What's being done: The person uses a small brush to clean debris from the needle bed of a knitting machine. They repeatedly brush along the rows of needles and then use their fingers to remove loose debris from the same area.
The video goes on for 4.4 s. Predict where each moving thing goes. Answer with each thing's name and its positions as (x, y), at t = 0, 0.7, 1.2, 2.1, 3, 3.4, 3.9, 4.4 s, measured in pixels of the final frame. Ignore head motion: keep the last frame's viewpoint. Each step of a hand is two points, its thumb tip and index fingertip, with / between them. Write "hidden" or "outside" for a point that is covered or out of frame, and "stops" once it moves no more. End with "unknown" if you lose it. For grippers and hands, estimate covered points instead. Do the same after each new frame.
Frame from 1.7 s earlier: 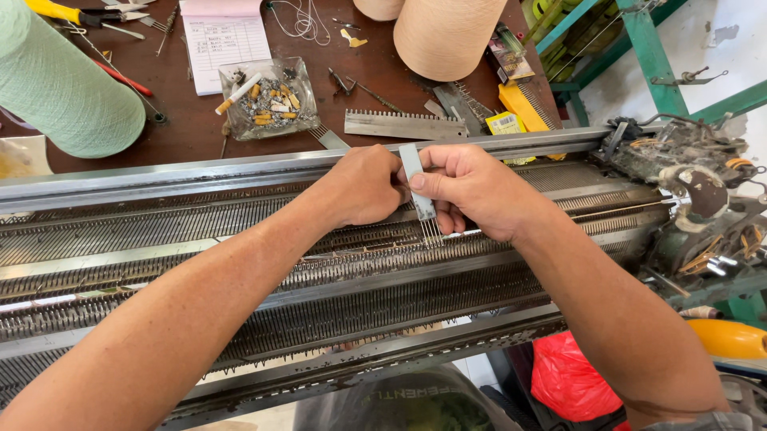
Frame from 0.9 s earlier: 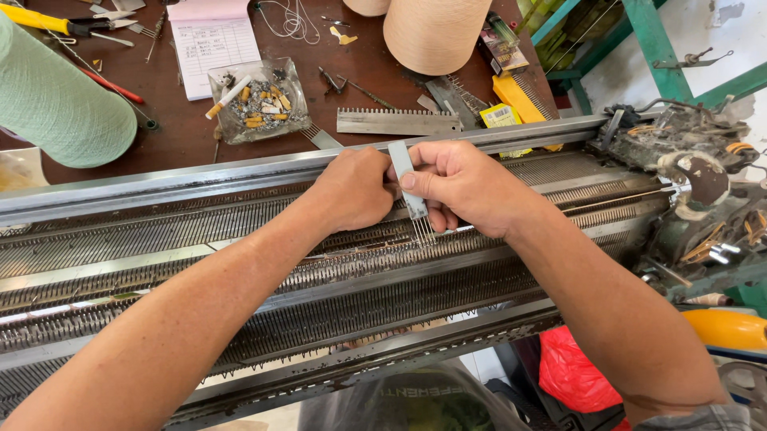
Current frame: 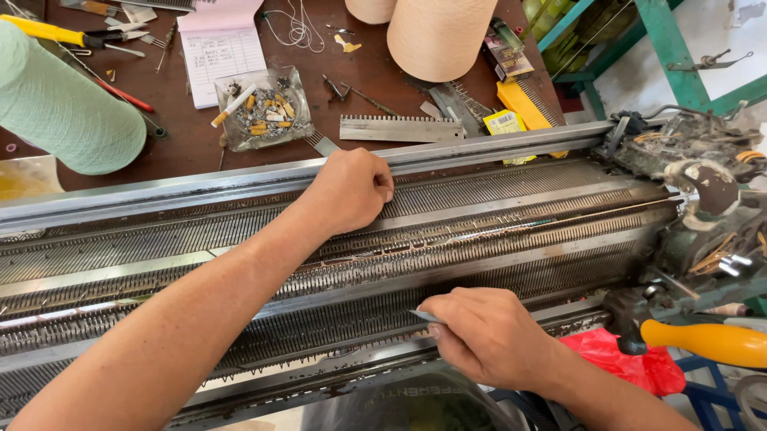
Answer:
grey metal multi-prong comb tool: (427, 316) (412, 330) (500, 204) (429, 197) (418, 203) (371, 210) (409, 203) (410, 198)
left hand: (376, 187)/(387, 201) (385, 187)/(362, 182) (434, 322)/(426, 326) (406, 315)/(416, 333) (404, 314)/(418, 330) (402, 320)/(417, 328) (400, 320)/(416, 329) (403, 324)/(415, 338)
right hand: (435, 323)/(424, 311) (434, 326)/(423, 320) (488, 213)/(490, 210) (428, 199)/(423, 183) (420, 209)/(414, 192) (375, 211)/(358, 199) (405, 197)/(396, 195) (403, 191)/(397, 194)

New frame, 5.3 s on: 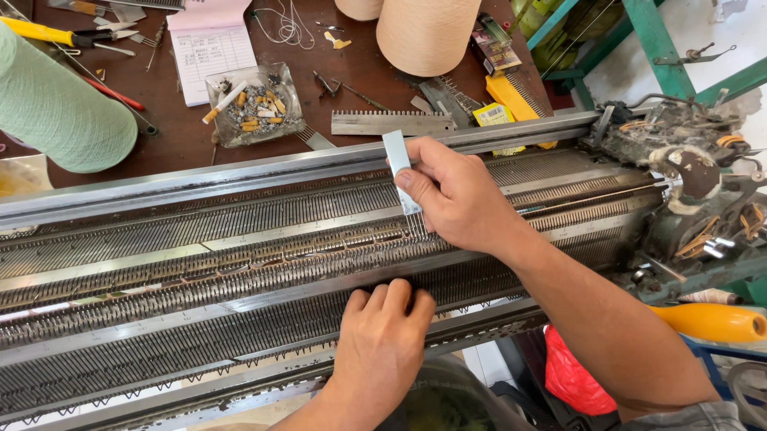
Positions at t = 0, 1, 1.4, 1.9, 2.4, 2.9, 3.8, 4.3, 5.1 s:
grey metal multi-prong comb tool: (404, 182) (446, 280) (441, 274) (444, 277) (515, 280) (434, 174) (418, 169) (412, 185) (417, 190)
left hand: (396, 312)/(413, 318) (404, 301)/(413, 314) (403, 298)/(411, 314) (404, 292)/(412, 309) (395, 303)/(411, 311) (394, 322)/(412, 322) (396, 314)/(412, 305) (392, 323)/(410, 322) (436, 316)/(415, 329)
right hand: (402, 175)/(395, 168) (461, 292)/(433, 273) (460, 277)/(430, 269) (444, 279)/(426, 270) (520, 307)/(514, 289) (432, 179)/(428, 167) (410, 171)/(408, 157) (401, 182)/(400, 175) (414, 183)/(405, 177)

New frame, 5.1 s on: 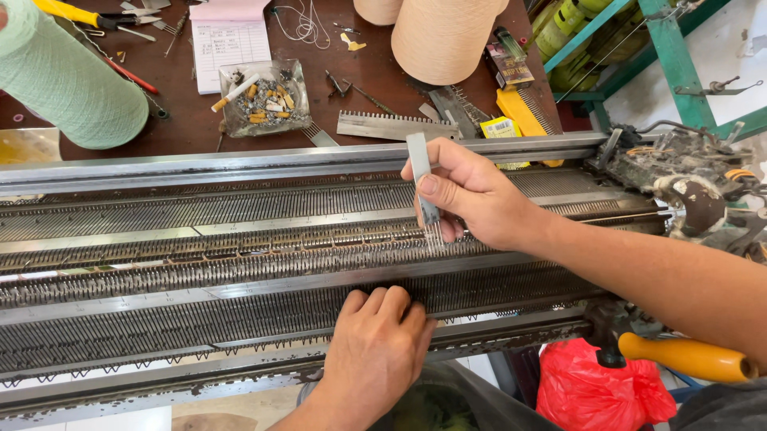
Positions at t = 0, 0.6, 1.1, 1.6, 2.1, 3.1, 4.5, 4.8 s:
grey metal multi-prong comb tool: (424, 189) (442, 178) (431, 183) (439, 166) (421, 192) (439, 183) (439, 185) (437, 189)
left hand: (432, 316)/(410, 328) (417, 304)/(417, 314) (408, 302)/(410, 313) (400, 188)/(401, 181) (408, 191)/(406, 195) (403, 193)/(404, 197) (415, 313)/(414, 322) (411, 303)/(411, 322)
right hand: (422, 181)/(414, 176) (439, 179)/(435, 168) (423, 186)/(423, 173) (431, 172)/(429, 158) (415, 186)/(408, 184) (430, 194)/(420, 185) (437, 190)/(434, 182) (434, 195)/(431, 186)

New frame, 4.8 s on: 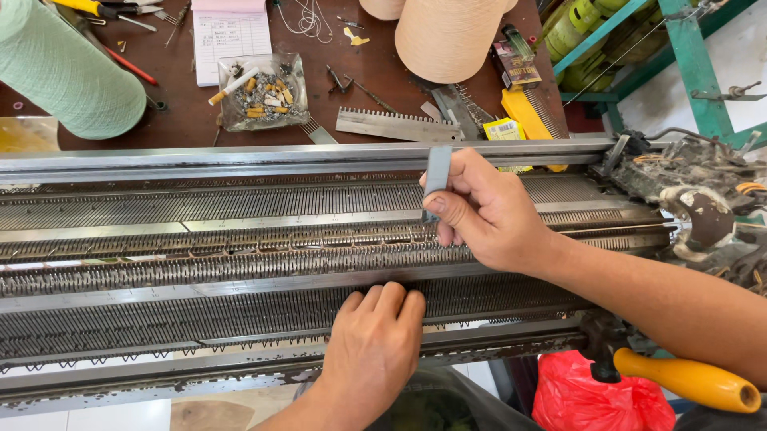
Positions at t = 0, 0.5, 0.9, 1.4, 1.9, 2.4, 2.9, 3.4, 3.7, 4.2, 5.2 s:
grey metal multi-prong comb tool: (435, 192) (432, 194) (427, 198) (389, 197) (404, 198) (415, 191) (429, 182) (477, 287) (456, 280) (452, 279) (502, 225)
right hand: (432, 198)/(429, 188) (430, 200)/(427, 191) (426, 203)/(421, 195) (383, 191)/(380, 196) (405, 199)/(386, 187) (408, 186)/(398, 185) (428, 190)/(416, 176) (480, 290)/(464, 277) (453, 287)/(443, 274) (453, 293)/(441, 280) (487, 242)/(479, 245)

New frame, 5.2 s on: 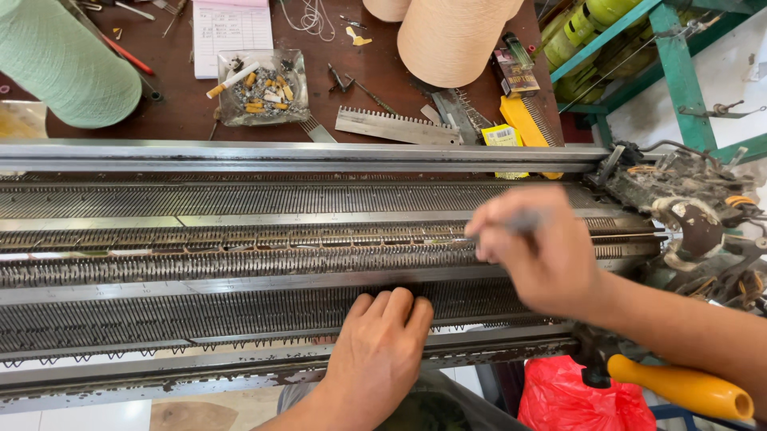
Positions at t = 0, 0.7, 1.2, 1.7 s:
grey metal multi-prong comb tool: (501, 229) (442, 193) (451, 174) (441, 191)
left hand: (400, 317)/(412, 324) (405, 317)/(414, 326) (406, 314)/(423, 293) (407, 317)/(416, 323)
right hand: (485, 245)/(478, 248) (436, 191)/(435, 176) (445, 173)/(444, 157) (433, 191)/(431, 176)

